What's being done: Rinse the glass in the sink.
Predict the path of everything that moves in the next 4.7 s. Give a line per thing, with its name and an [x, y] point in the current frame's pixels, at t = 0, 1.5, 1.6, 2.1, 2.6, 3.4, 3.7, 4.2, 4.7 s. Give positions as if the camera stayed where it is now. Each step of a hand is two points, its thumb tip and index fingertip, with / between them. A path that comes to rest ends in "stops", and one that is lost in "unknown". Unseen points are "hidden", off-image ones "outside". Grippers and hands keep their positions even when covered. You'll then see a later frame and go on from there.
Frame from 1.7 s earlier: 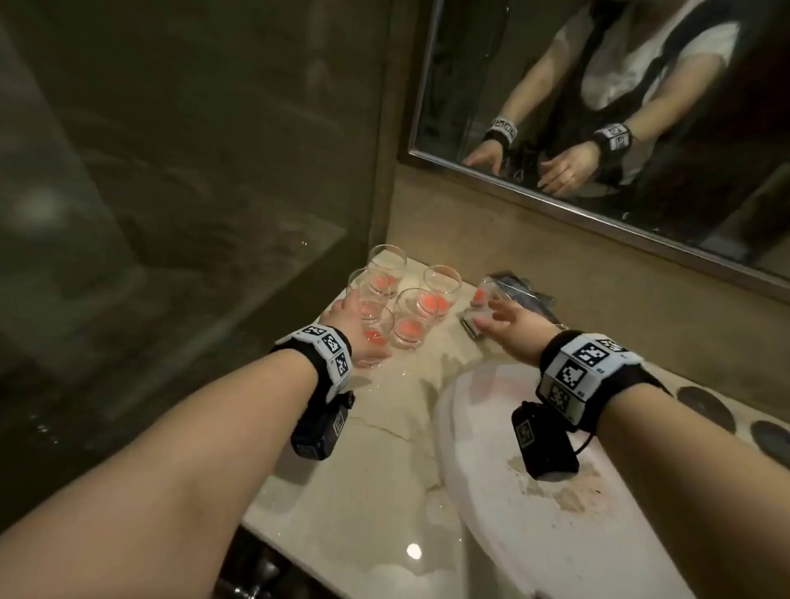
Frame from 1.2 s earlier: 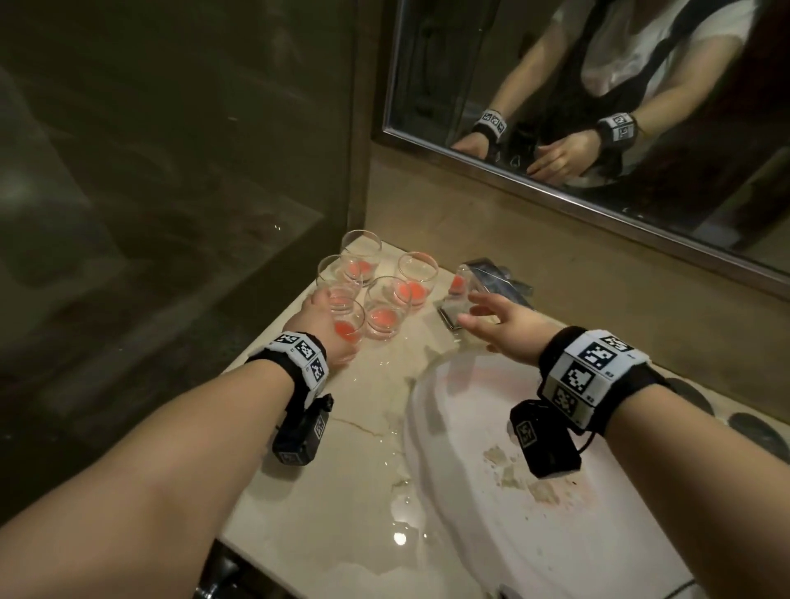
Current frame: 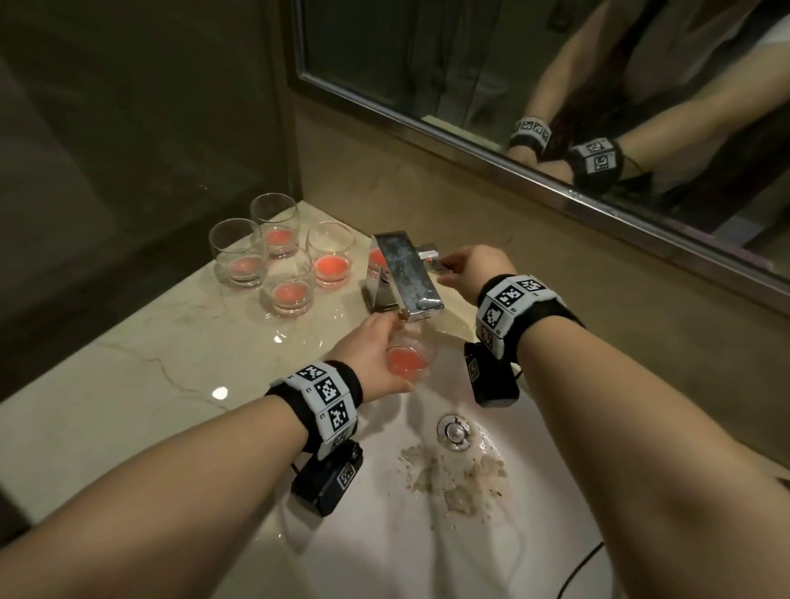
clear glass tumbler: [409, 351] [418, 343] [420, 346] [431, 390] [445, 379] [420, 354] [426, 355] [442, 385] [456, 378]
left hand: [420, 383]/[401, 312] [426, 374]/[405, 315] [435, 383]/[405, 320] [398, 419]/[390, 362] [393, 407]/[390, 365] [384, 373]/[385, 338] [383, 372]/[384, 337] [395, 375]/[394, 342] [401, 364]/[401, 335]
right hand: [440, 275]/[440, 261] [402, 379]/[425, 323] [405, 384]/[424, 328] [440, 427]/[457, 366] [447, 416]/[474, 355] [403, 388]/[438, 338] [406, 386]/[441, 337] [443, 420]/[461, 353] [458, 413]/[481, 357]

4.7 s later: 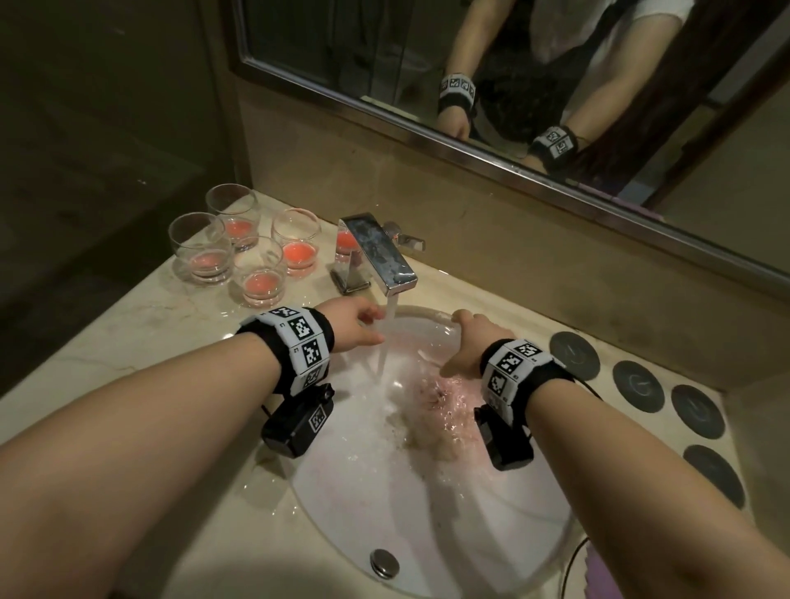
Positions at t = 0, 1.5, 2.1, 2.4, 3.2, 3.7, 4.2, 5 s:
clear glass tumbler: [432, 342] [418, 362] [405, 332] [393, 324] [411, 343] [435, 349] [394, 314] [393, 315]
left hand: [385, 335]/[379, 310] [372, 332]/[369, 317] [362, 325]/[360, 312] [355, 321]/[354, 307] [372, 333]/[369, 318] [384, 339]/[382, 327] [382, 322]/[376, 316] [383, 318]/[380, 312]
right hand: [438, 371]/[451, 321] [441, 381]/[420, 329] [398, 360]/[421, 311] [382, 349]/[409, 303] [410, 373]/[424, 312] [448, 387]/[442, 330] [383, 344]/[409, 293] [407, 298]/[411, 290]

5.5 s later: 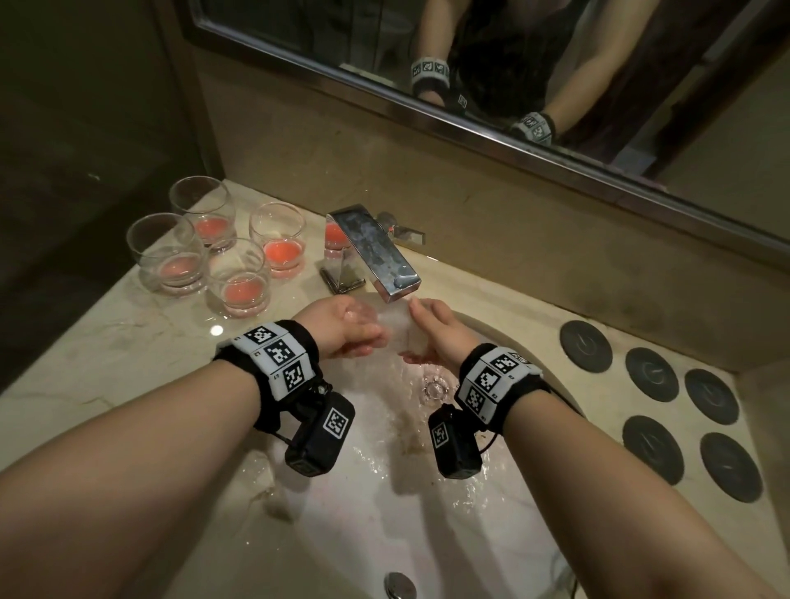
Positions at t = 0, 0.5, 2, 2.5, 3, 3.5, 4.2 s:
right hand: [404, 301]/[407, 306] [402, 295]/[404, 311] [386, 334]/[403, 308] [385, 341]/[403, 301] [379, 341]/[398, 302] [384, 333]/[405, 303] [381, 349]/[404, 308]

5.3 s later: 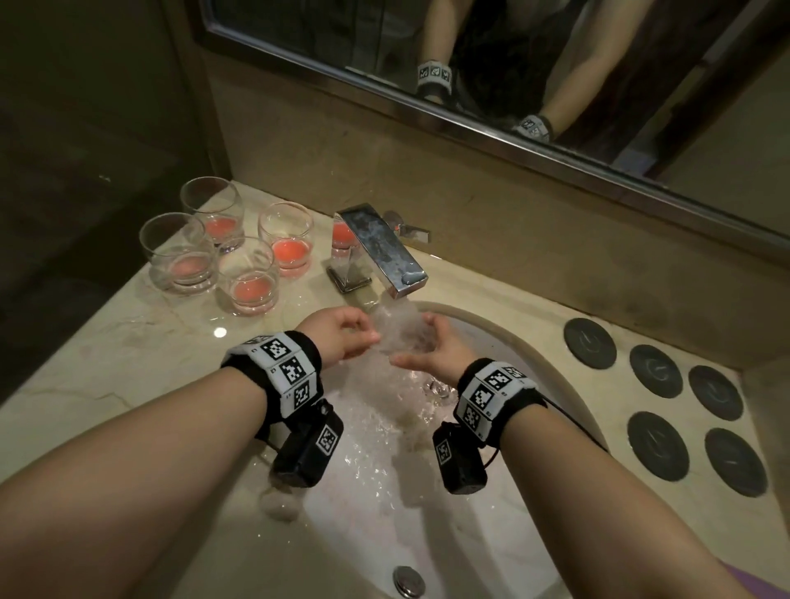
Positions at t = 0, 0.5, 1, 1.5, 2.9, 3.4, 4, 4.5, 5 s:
clear glass tumbler: [402, 329] [397, 321] [389, 324] [395, 337] [161, 467] [77, 419] [91, 416] stops
left hand: [381, 335]/[373, 335] [381, 339]/[363, 270] [373, 348]/[358, 284] [376, 354]/[368, 294] [196, 460]/[197, 474] [94, 435]/[106, 425] [150, 384]/[124, 343] [265, 293]/[264, 264] [263, 288]/[251, 285]
right hand: [387, 361]/[414, 318] [380, 356]/[406, 314] [373, 361]/[400, 312] [393, 372]/[421, 329] [306, 428]/[326, 355] [304, 389]/[312, 353] [321, 367]/[322, 352] [403, 367]/[400, 356] [404, 364]/[401, 357]

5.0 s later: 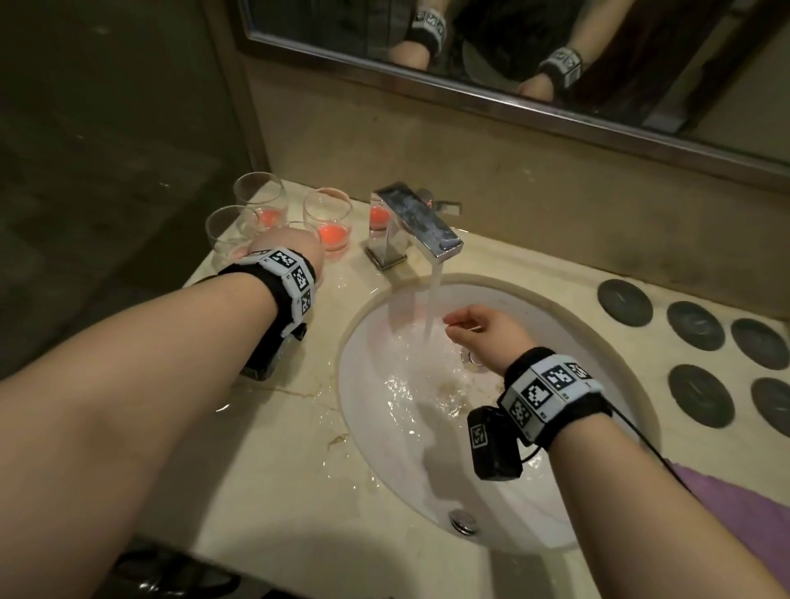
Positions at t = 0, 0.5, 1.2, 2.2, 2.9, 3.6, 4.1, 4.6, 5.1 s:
clear glass tumbler: [298, 248] [384, 284] [436, 298] [457, 319] [454, 300] [445, 296] [466, 324] [469, 301] [438, 293]
left hand: [314, 265]/[303, 264] [395, 286]/[386, 291] [415, 306]/[409, 288] [422, 300]/[417, 285] [415, 302]/[410, 292] [404, 302]/[399, 292] [425, 298]/[421, 289] [426, 301]/[421, 291] [401, 302]/[397, 292]
right hand: [446, 326]/[443, 320] [422, 332]/[437, 278] [429, 327]/[452, 290] [466, 338]/[478, 294] [458, 329]/[475, 297] [443, 328]/[463, 287] [478, 351]/[479, 297] [471, 330]/[495, 289] [433, 320]/[457, 287]

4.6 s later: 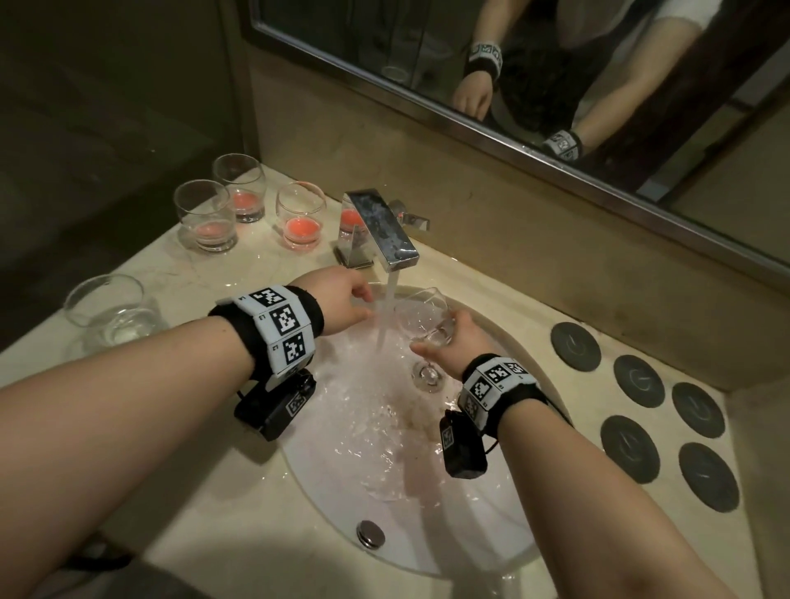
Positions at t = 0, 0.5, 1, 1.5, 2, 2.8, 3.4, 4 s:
clear glass tumbler: [425, 316] [397, 302] [402, 310] [428, 330] [398, 297] [393, 293] [386, 292] [385, 296]
left hand: [371, 304]/[371, 295] [350, 301]/[349, 292] [358, 303]/[358, 294] [368, 313]/[365, 306] [372, 300]/[371, 292] [375, 293]/[378, 295] [363, 292]/[367, 288] [360, 295]/[363, 294]
right hand: [414, 343]/[448, 308] [382, 328]/[415, 300] [396, 337]/[427, 302] [422, 347]/[453, 313] [387, 317]/[411, 287] [389, 307]/[403, 284] [384, 300]/[403, 279] [379, 310]/[401, 281]

